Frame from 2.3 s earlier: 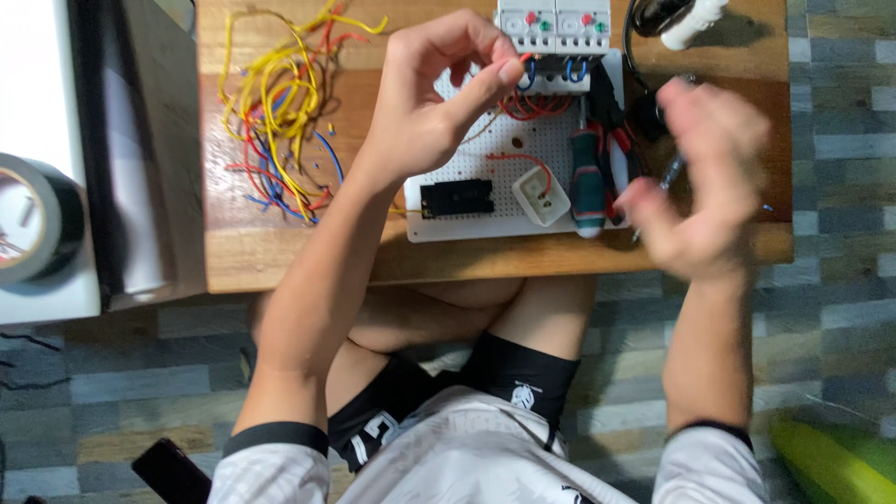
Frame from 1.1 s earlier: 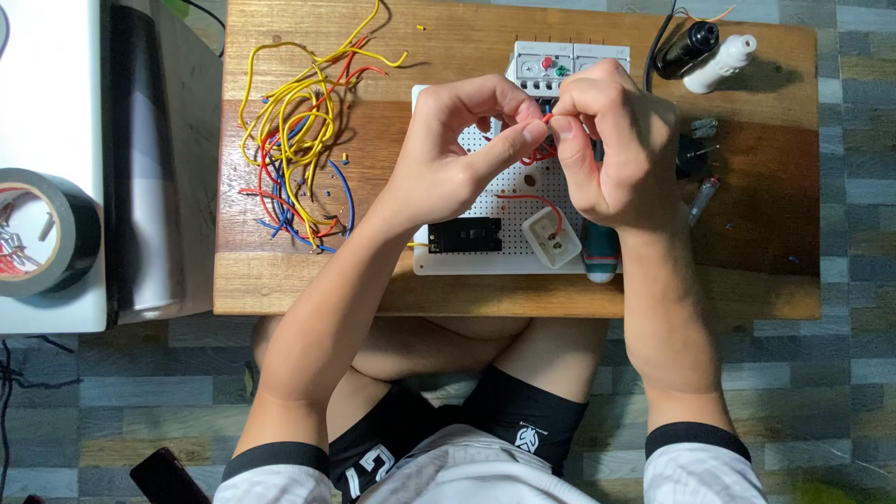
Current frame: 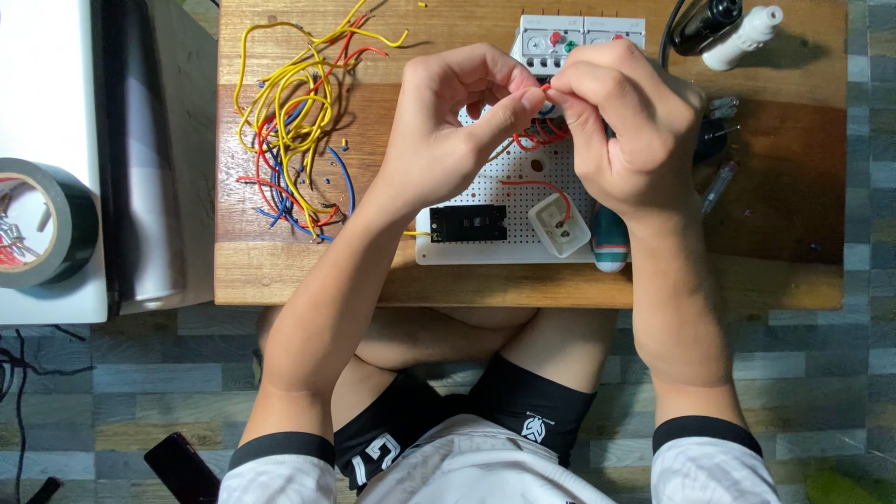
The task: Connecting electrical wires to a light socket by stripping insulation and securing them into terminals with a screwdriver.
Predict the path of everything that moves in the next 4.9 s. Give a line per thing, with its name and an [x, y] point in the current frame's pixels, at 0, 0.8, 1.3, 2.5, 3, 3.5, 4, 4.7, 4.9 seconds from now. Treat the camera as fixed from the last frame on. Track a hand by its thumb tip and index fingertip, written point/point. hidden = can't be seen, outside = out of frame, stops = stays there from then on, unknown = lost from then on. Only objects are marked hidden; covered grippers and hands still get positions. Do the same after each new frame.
short red wire: [543, 88] [552, 104] [560, 95] stops
left hand: [539, 104]/[530, 108] [552, 111]/[547, 107] [556, 113]/[548, 105] [556, 106]/[552, 97] [556, 108]/[550, 101] [559, 109]/[551, 98] [558, 109]/[549, 102] stops
right hand: [553, 80]/[555, 83] [559, 100]/[566, 104] [576, 114]/[588, 72] [590, 97]/[580, 84] [578, 99]/[579, 96] [579, 90]/[579, 91] [574, 92]/[579, 90] stops

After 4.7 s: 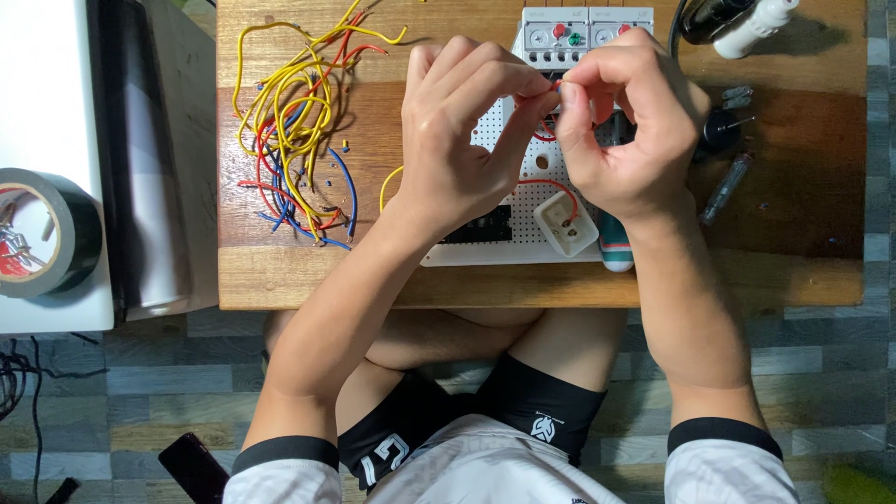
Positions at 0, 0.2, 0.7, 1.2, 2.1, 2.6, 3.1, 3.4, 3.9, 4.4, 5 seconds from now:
short red wire: [550, 88] [551, 88] [551, 87] [549, 80] [571, 149] [574, 169] [515, 97] [527, 90] [530, 70] [541, 82] [556, 100]
white light socket: [566, 224] [566, 224] [566, 224] [566, 224] [566, 224] [575, 231] [570, 109] [569, 98] [573, 96] [572, 100] [566, 103]
left hand: [552, 97]/[547, 96] [552, 102]/[546, 102] [555, 113]/[551, 98] [550, 106]/[548, 90] [567, 162]/[571, 146] [572, 170]/[570, 156] [539, 107]/[537, 95] [531, 102]/[533, 72] [520, 77]/[537, 31] [537, 86]/[527, 79] [552, 108]/[546, 97]
right hand: [568, 82]/[574, 88] [566, 83]/[570, 85] [573, 74]/[574, 75] [569, 81]/[561, 68] [577, 238]/[612, 184] [566, 249]/[593, 204] [562, 141]/[585, 91] [549, 140]/[582, 85] [564, 144]/[584, 44] [565, 150]/[579, 51] [548, 149]/[572, 86]

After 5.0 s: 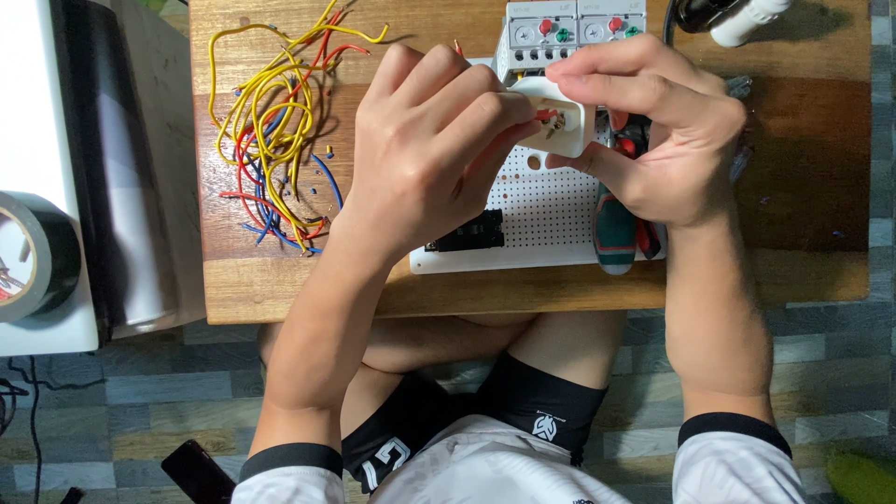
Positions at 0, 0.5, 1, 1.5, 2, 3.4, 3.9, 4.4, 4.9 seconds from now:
short red wire: [539, 115] [541, 122] [539, 132] [534, 123] [539, 97] [540, 115] [541, 116] [510, 108] [507, 117]
white light socket: [549, 119] [548, 126] [546, 136] [551, 124] [558, 78] [559, 98] [562, 100] [563, 108] [563, 111]
left hand: [536, 121]/[528, 112] [530, 116]/[524, 115] [538, 128]/[535, 114] [530, 131]/[523, 119] [528, 114]/[526, 104] [533, 127]/[528, 114] [535, 134]/[532, 117] [537, 136]/[543, 74] [534, 136]/[545, 73]
right hand: [535, 159]/[557, 95] [532, 166]/[549, 91] [543, 175]/[546, 90] [570, 159]/[569, 77] [568, 96]/[555, 80] [565, 109]/[555, 99] [568, 114]/[555, 105] [562, 123]/[609, 96] [560, 126]/[629, 61]

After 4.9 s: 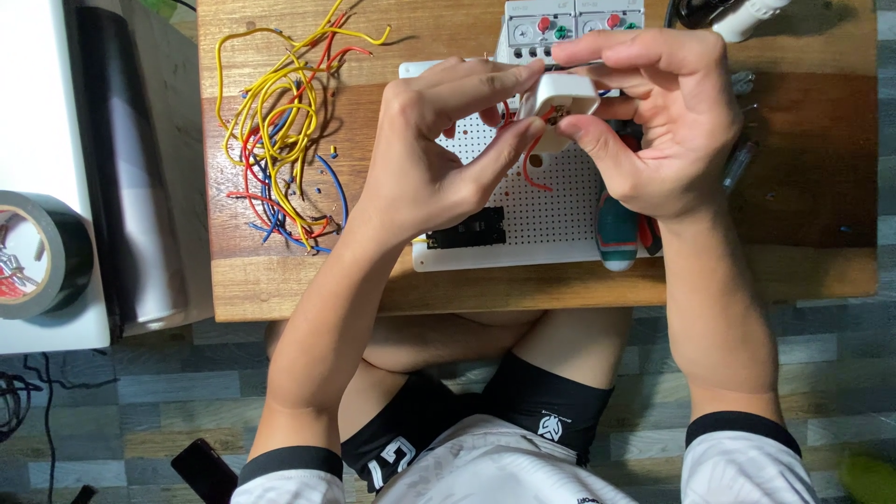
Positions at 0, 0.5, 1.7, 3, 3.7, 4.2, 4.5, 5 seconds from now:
short red wire: [505, 112] [545, 105] [499, 121] [500, 131] [510, 138] [505, 135] [505, 131] [496, 130]
white light socket: [560, 105] [568, 95] [548, 117] [544, 128] [552, 130] [547, 120] [546, 114] [535, 111]
green and red screwdriver: [616, 224] [616, 224] [596, 219] [797, 393] [811, 392] [827, 399] [822, 394] [818, 394]
left hand: [533, 130]/[542, 68] [539, 128]/[540, 107] [539, 129]/[529, 47] [539, 136]/[533, 63] [544, 148]/[537, 83] [543, 136]/[512, 90] [541, 131]/[510, 84] [536, 128]/[500, 92]
right hand: [559, 121]/[626, 54] [560, 115]/[628, 33] [562, 229]/[607, 184] [797, 396]/outside [839, 432]/outside [861, 454]/outside [851, 445]/outside [834, 432]/outside

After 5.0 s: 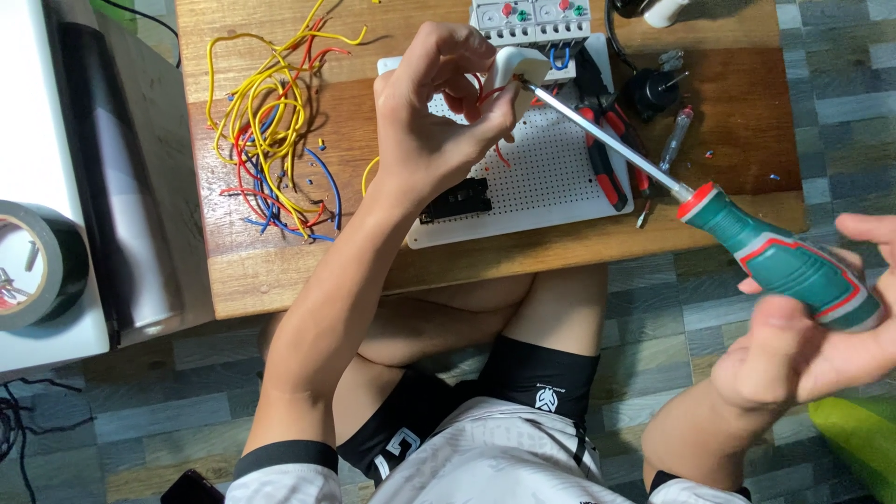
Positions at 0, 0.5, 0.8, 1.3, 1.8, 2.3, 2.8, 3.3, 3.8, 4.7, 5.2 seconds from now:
white light socket: [518, 76] [518, 78] [517, 70] [517, 74] [527, 80] [528, 87] stops
left hand: [519, 93]/[490, 59] [516, 95]/[487, 60] [516, 89]/[488, 55] [514, 89]/[485, 60] [525, 97]/[498, 63] [522, 103]/[498, 70] [520, 104]/[493, 75] [523, 105]/[499, 73] [519, 104]/[491, 75] [521, 109]/[493, 86] [519, 110]/[483, 92]
right hand: [792, 300]/[856, 240] [804, 281]/[831, 235] [773, 278]/[840, 234] [799, 294]/[860, 234] [795, 303]/[847, 259] [837, 302]/[822, 264] [795, 292]/[840, 241] [804, 304]/[859, 276] [803, 290]/[852, 252] [777, 294]/[848, 255] [787, 305]/[871, 250]

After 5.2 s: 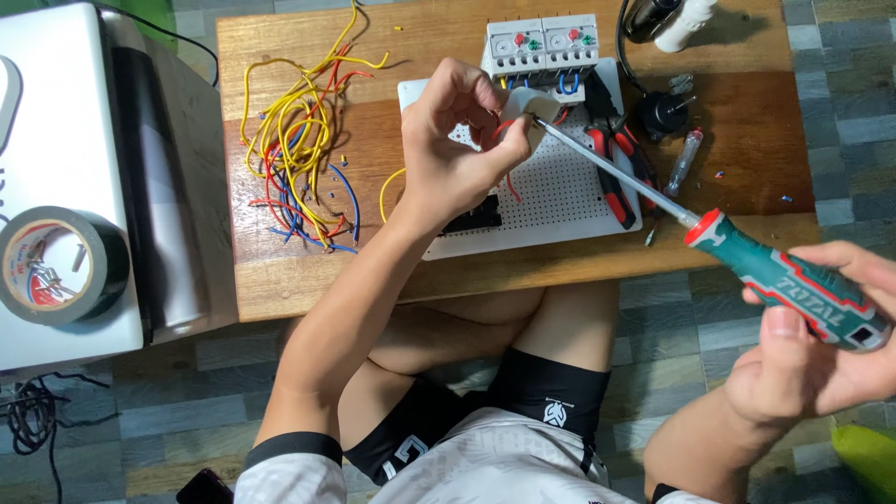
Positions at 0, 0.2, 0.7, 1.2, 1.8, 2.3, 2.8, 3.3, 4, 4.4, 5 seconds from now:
short red wire: [501, 127] [501, 129] [504, 129] [499, 125] [502, 124] [501, 128] [497, 123] [494, 119] [495, 122] [493, 125] [489, 102]
white light socket: [531, 109] [529, 113] [532, 111] [529, 107] [530, 104] [529, 106] [529, 102] [526, 101] [526, 102] [524, 105] [523, 88]
green and red screwdriver: [777, 276] [779, 274] [773, 286] [770, 280] [773, 274] [770, 279] [771, 282] [763, 284] [763, 285] [762, 284] [870, 219]
left hand: [525, 129]/[491, 113] [524, 130]/[488, 116] [526, 130]/[493, 118] [524, 126]/[487, 115] [521, 125]/[489, 113] [522, 125]/[487, 116] [521, 119]/[475, 112] [518, 119]/[472, 114] [518, 120]/[475, 119] [515, 123]/[478, 120] [514, 95]/[474, 88]
right hand: [793, 316]/[873, 261] [822, 307]/[856, 273] [773, 301]/[848, 288] [749, 290]/[860, 261] [779, 293]/[854, 261] [778, 291]/[853, 268] [785, 306]/[854, 277] [774, 300]/[847, 281] [768, 295]/[858, 284] [773, 295]/[855, 285] [868, 237]/outside

